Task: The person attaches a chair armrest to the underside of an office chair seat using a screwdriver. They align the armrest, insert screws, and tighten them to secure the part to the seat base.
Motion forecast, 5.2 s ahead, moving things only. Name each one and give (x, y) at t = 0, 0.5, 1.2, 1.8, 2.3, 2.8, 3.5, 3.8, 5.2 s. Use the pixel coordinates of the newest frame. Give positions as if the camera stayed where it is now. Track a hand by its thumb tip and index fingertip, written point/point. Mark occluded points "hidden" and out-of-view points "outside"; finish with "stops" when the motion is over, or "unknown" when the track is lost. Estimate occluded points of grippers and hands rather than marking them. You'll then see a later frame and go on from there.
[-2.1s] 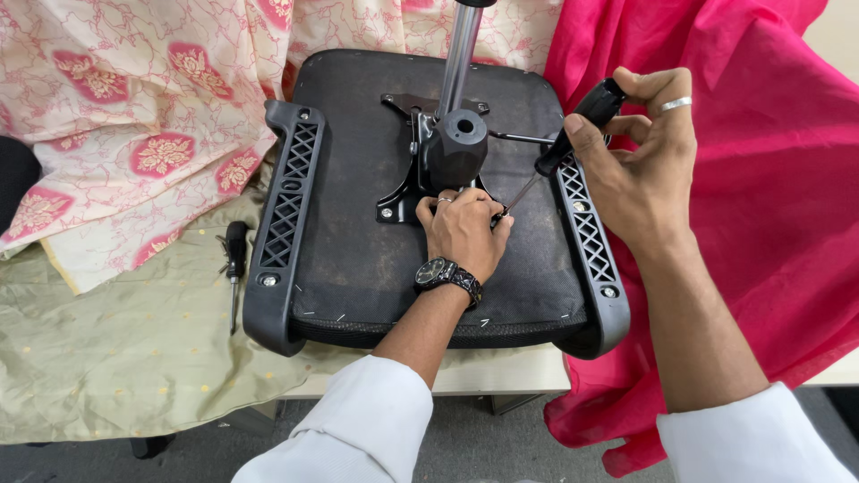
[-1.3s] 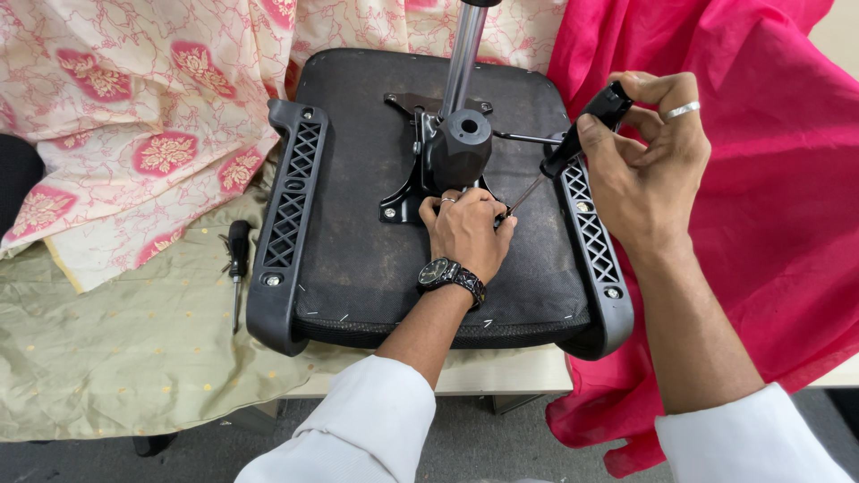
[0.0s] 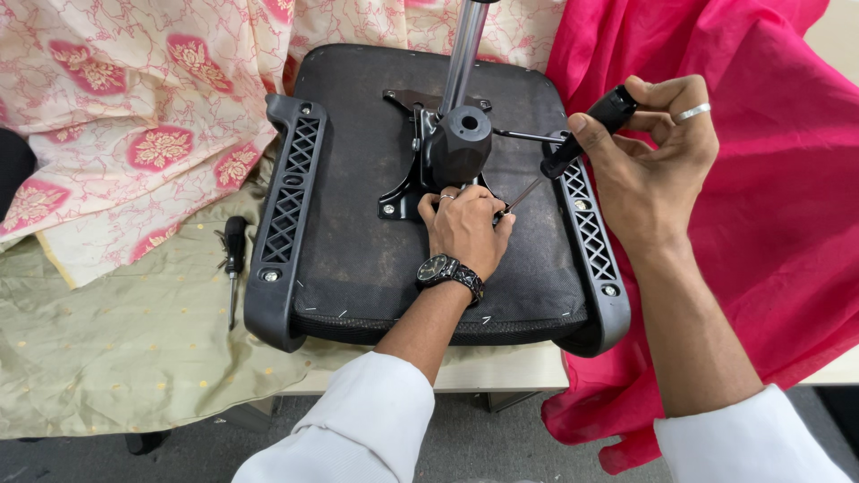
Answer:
large black-handled screwdriver: (568, 150) (568, 151) (567, 148) (559, 144) (555, 145) (554, 148) (553, 149) (551, 151) (544, 153)
right hand: (584, 113)/(632, 93) (587, 110)/(633, 100) (588, 114)/(631, 93) (574, 105)/(621, 88) (572, 112)/(613, 96) (566, 112)/(611, 98) (563, 118)/(607, 96) (570, 122)/(612, 98) (551, 122)/(596, 95)

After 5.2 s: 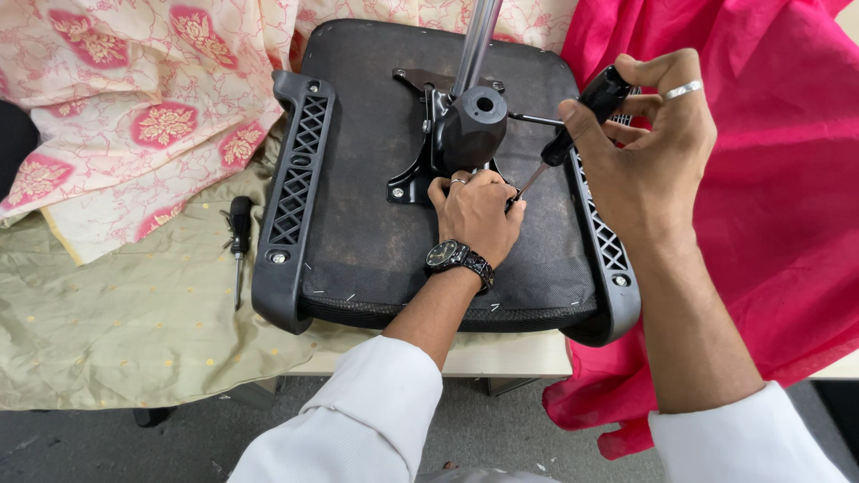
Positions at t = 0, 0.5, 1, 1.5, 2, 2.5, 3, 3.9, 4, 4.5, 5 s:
right hand: (576, 102)/(627, 74) (595, 95)/(632, 81) (591, 92)/(632, 77) (580, 92)/(630, 81) (594, 95)/(634, 87) (599, 98)/(636, 79) (583, 88)/(631, 86) (589, 96)/(637, 75) (596, 101)/(636, 80) (580, 93)/(630, 79) (600, 90)/(642, 70)

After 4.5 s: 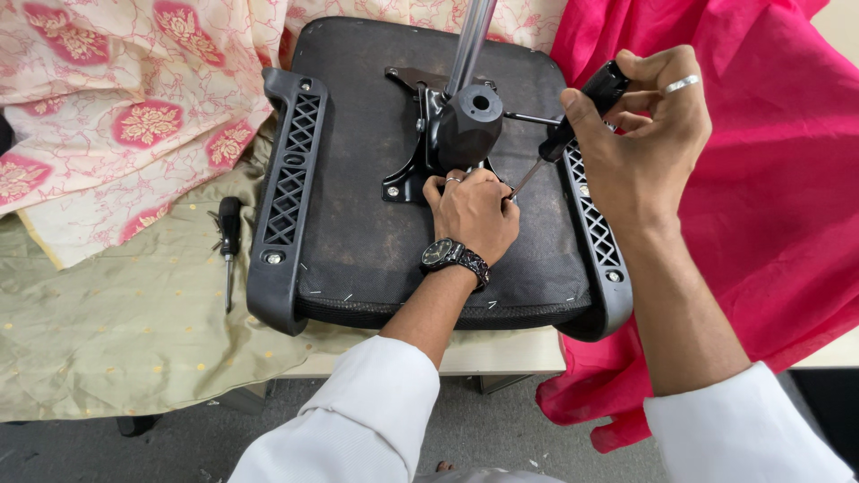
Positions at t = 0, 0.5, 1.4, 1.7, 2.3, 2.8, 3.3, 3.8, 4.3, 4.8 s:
right hand: (578, 90)/(627, 76) (598, 86)/(639, 67) (575, 82)/(633, 60) (575, 93)/(628, 65) (581, 103)/(622, 83) (588, 103)/(630, 81) (575, 91)/(626, 75) (582, 99)/(626, 82) (570, 88)/(625, 69) (574, 81)/(624, 64)

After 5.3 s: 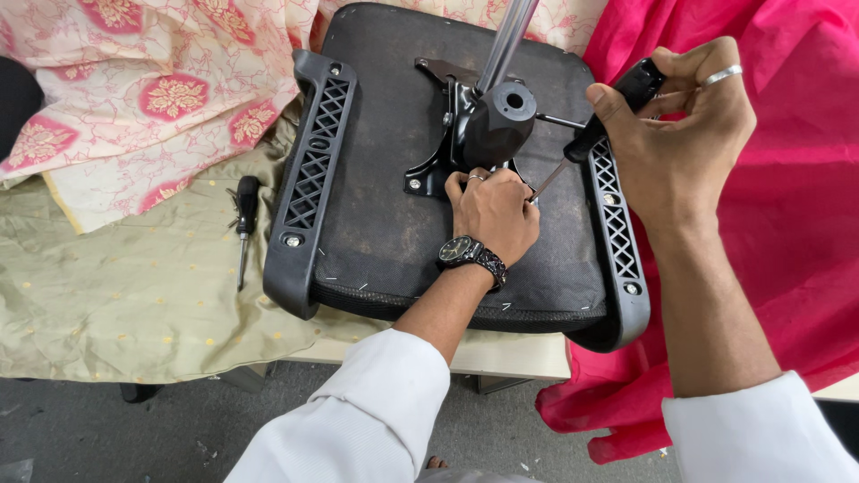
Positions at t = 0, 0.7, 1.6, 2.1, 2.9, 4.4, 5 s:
large black-handled screwdriver: (593, 131) (596, 131) (603, 131) (594, 127) (585, 127) (532, 260) (498, 279)
left hand: (526, 202)/(524, 205) (523, 202)/(521, 208) (524, 202)/(520, 210) (521, 202)/(517, 210) (521, 204)/(517, 208) (480, 184)/(480, 179) (353, 203)/(324, 143)
right hand: (603, 85)/(656, 72) (621, 94)/(666, 74) (615, 75)/(678, 82) (620, 90)/(667, 72) (595, 87)/(653, 70) (522, 179)/(529, 159) (443, 217)/(457, 182)

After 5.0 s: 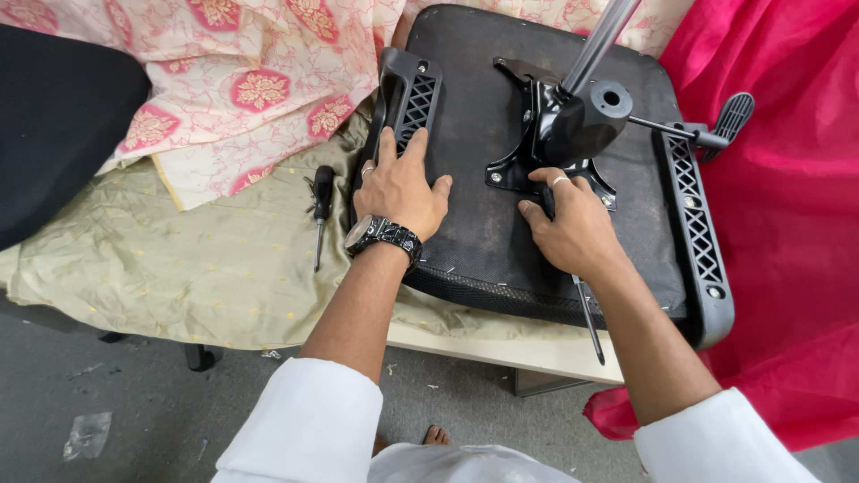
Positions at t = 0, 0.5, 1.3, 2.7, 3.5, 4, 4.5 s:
large black-handled screwdriver: (573, 268) (551, 264) (482, 217) (533, 234) (767, 135) (687, 136) (693, 74)
small silver screw: hidden hidden hidden (304, 156) (453, 29) (497, 44) (503, 58)
left hand: (443, 185)/(421, 128) (349, 163)/(344, 169) (307, 213)/(315, 205) (298, 147)/(294, 149) (457, 28)/(455, 18) (500, 48)/(500, 41) (502, 58)/(501, 54)
right hand: (525, 205)/(538, 173) (502, 194)/(517, 164) (445, 140)/(470, 156) (466, 182)/(484, 182) (838, 65)/outside (671, 71)/(675, 78) (719, 20)/outside

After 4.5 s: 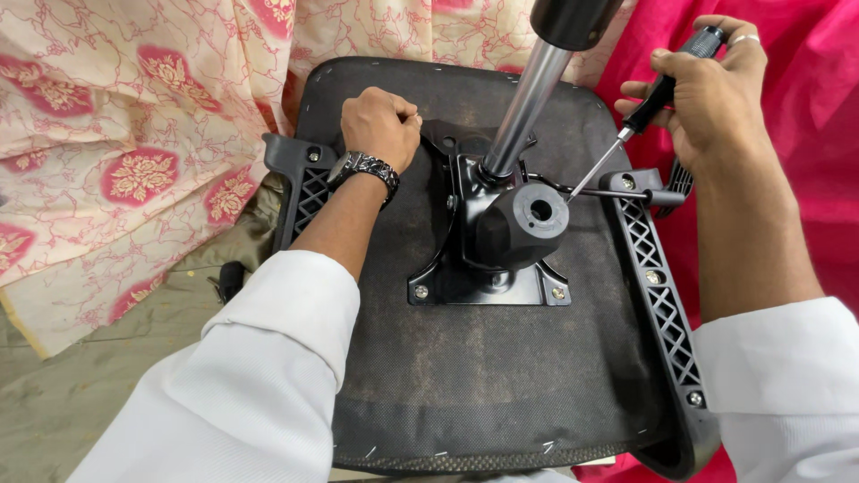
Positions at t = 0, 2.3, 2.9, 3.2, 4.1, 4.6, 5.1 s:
large black-handled screwdriver: (642, 115) (440, 29) (438, 18) (443, 18) (436, 15) (452, 10) (452, 13)
right hand: (663, 52)/(704, 19) outside outside outside outside outside outside

